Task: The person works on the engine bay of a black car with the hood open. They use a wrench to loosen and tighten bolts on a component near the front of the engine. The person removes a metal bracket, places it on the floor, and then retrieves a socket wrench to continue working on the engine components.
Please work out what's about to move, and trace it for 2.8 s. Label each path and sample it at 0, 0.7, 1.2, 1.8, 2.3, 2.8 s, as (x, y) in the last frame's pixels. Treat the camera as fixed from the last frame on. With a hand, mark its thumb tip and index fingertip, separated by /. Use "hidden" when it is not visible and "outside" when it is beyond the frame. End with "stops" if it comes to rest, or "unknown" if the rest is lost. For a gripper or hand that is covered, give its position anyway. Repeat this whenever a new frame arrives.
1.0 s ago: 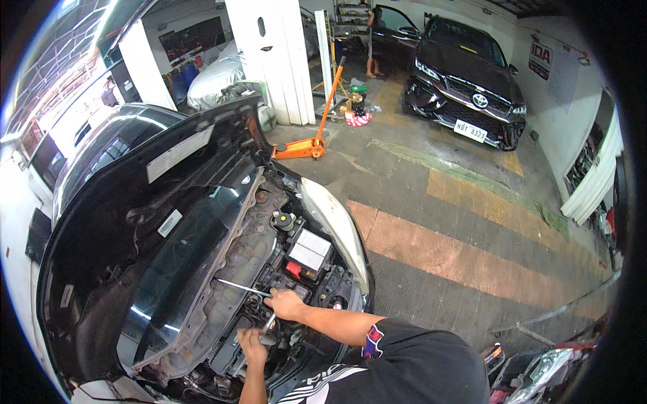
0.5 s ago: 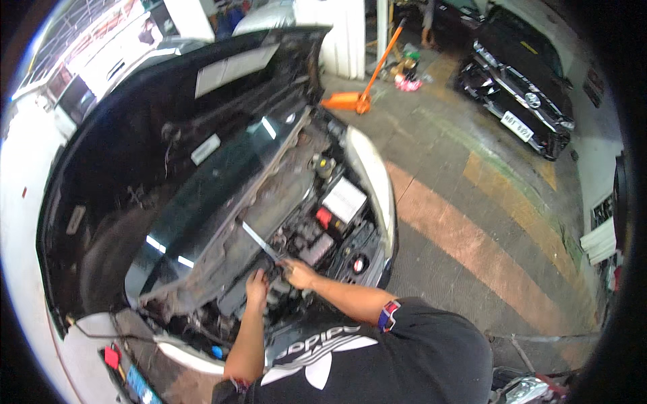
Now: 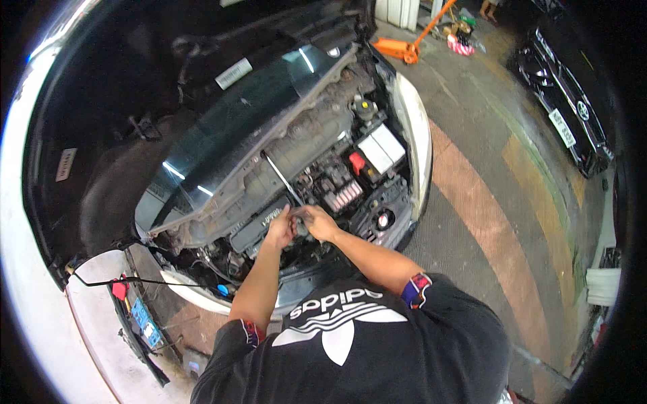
chrome ratchet wrench: (303, 214) (323, 204) (318, 212) (313, 224) (355, 259) (354, 258)
left hand: (287, 206)/(295, 214) (290, 193)/(301, 197) (289, 186)/(300, 188) (284, 189)/(291, 194) (287, 191)/(293, 197) (283, 188)/(289, 194)
right hand: (306, 220)/(301, 209) (310, 207)/(312, 210) (323, 207)/(317, 210) (314, 226)/(319, 229) (363, 258)/(357, 256) (360, 257)/(353, 253)

